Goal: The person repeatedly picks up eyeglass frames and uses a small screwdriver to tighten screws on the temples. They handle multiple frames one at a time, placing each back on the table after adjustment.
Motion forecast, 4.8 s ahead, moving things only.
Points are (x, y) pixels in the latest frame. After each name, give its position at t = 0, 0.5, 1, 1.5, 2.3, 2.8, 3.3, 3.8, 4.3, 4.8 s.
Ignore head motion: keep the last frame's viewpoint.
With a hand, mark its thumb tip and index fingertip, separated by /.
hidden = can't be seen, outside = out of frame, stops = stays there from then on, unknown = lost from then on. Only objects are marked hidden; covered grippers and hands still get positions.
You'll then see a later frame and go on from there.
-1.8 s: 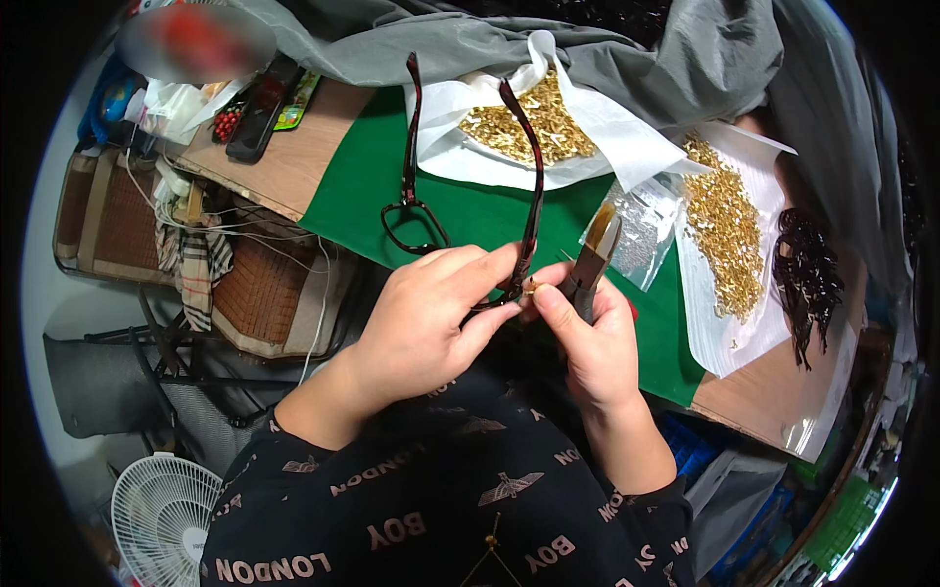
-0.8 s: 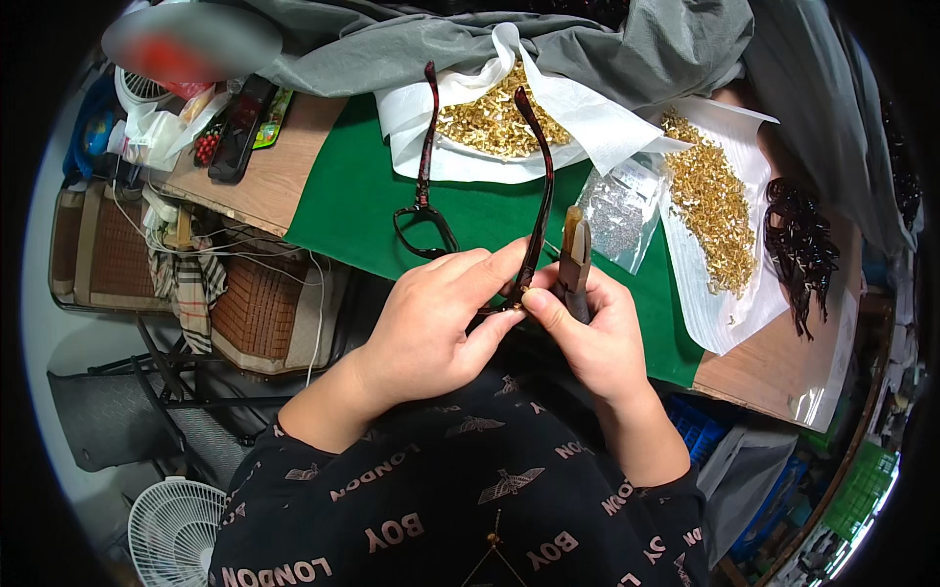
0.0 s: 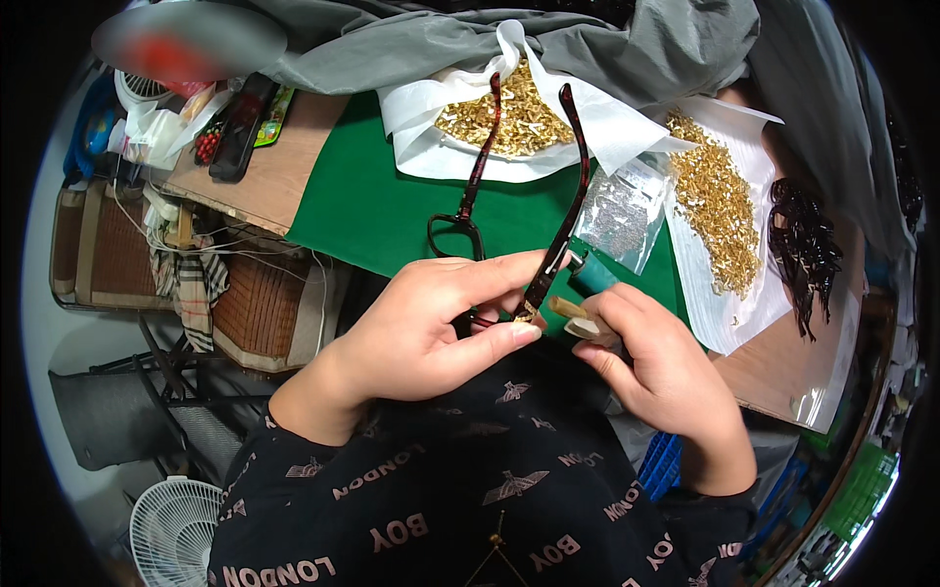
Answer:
dark red tortoiseshell eyeglass frame: (482, 257) (485, 249) (493, 302) (525, 345) (502, 329) (459, 292) (507, 325) (471, 278) (473, 275) (438, 262)
black-handled pliers: (595, 326) (564, 318) (595, 348) (723, 291) stops
teal and red electric screwdriver: (593, 276) (593, 276) (593, 276) (593, 276) (600, 262) (600, 261) (567, 247) (544, 249) (532, 262) (586, 256)
left hand: (517, 337)/(559, 254) (530, 341)/(573, 245) (495, 316)/(510, 190) (394, 240)/(486, 215) (393, 263)/(455, 266) (373, 228)/(418, 211) (449, 245)/(500, 229) (454, 245)/(502, 235) (464, 243)/(507, 237) (397, 208)/(377, 168)
right hand: (584, 353)/(591, 322) (570, 341)/(584, 313) (592, 362)/(610, 339) (713, 301)/(726, 282) (594, 292)/(579, 248) (598, 289)/(583, 247) (581, 326)/(558, 263) (513, 313)/(498, 267) (527, 306)/(505, 260) (587, 287)/(583, 248)

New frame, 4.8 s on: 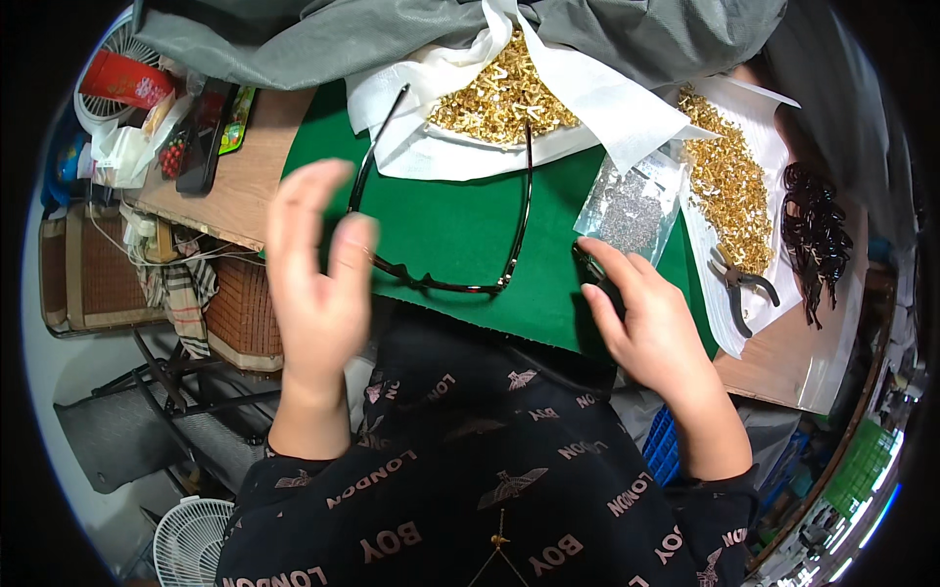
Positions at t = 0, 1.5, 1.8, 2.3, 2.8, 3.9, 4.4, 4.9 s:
dark red tortoiseshell eyeglass frame: (426, 280) (416, 285) (423, 276) (395, 295) (270, 188) stops
dark red tortoiseshell eyeglass frame: hidden hidden hidden hidden hidden (100, 236) (232, 239) (266, 233)
teal and red electric screwdriver: (602, 285) (499, 301) (492, 297) (600, 451) (647, 323) (553, 188) (479, 118) (478, 106)
left hand: (373, 222)/(346, 176) (390, 250)/(441, 229) (397, 244)/(446, 227) (331, 357)/(350, 309) outside unknown
right hand: (594, 291)/(589, 247) (465, 314)/(450, 294) (479, 317)/(456, 269) (561, 371)/(544, 314) (619, 295)/(620, 292) (537, 188)/(542, 169) (480, 133)/(494, 119) (479, 115)/(489, 108)

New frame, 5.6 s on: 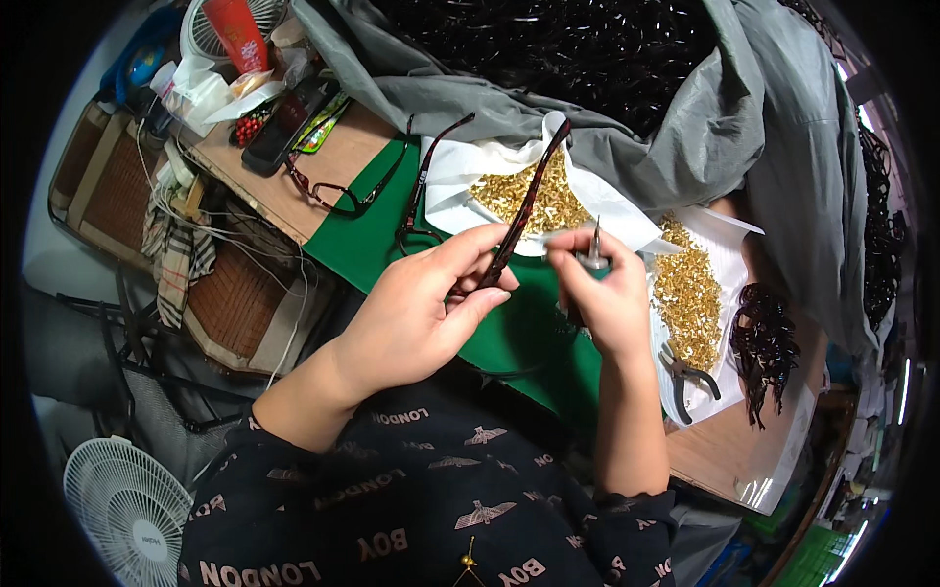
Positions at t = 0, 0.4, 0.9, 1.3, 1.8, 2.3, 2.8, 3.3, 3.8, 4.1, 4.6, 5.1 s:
dark red tortoiseshell eyeglass frame: (452, 249) (488, 297) (527, 310) (517, 258) (571, 323) (554, 329) (451, 315) (442, 289) (489, 304) (550, 289) (556, 309) (547, 307)
black-handled pliers: (683, 376) (683, 376) (683, 376) (691, 379) (626, 396) (598, 391) (686, 377) (655, 286) (691, 319) (673, 328) (648, 360) (662, 360)
teal and red electric screwdriver: (590, 267) (591, 358) (607, 366) hidden hidden hidden hidden hidden hidden hidden hidden hidden
left hand: (495, 300)/(510, 230) (530, 351)/(563, 294) (542, 361)/(577, 316) (493, 301)/(509, 246) (570, 386)/(621, 324) (564, 398)/(610, 333) (389, 232)/(434, 205) (483, 313)/(486, 277) (516, 364)/(537, 319) (598, 342)/(620, 297) (582, 370)/(618, 328) (568, 369)/(612, 319)
right hand: (554, 260)/(552, 252) (551, 349)/(565, 338) (566, 358)/(598, 348) (674, 402)/(708, 372) (628, 421)/(631, 382) (606, 405)/(619, 387) (668, 394)/(675, 377) (647, 302)/(657, 302) (662, 328)/(663, 322) (619, 333)/(614, 330) (584, 381)/(597, 368) (588, 379)/(596, 371)

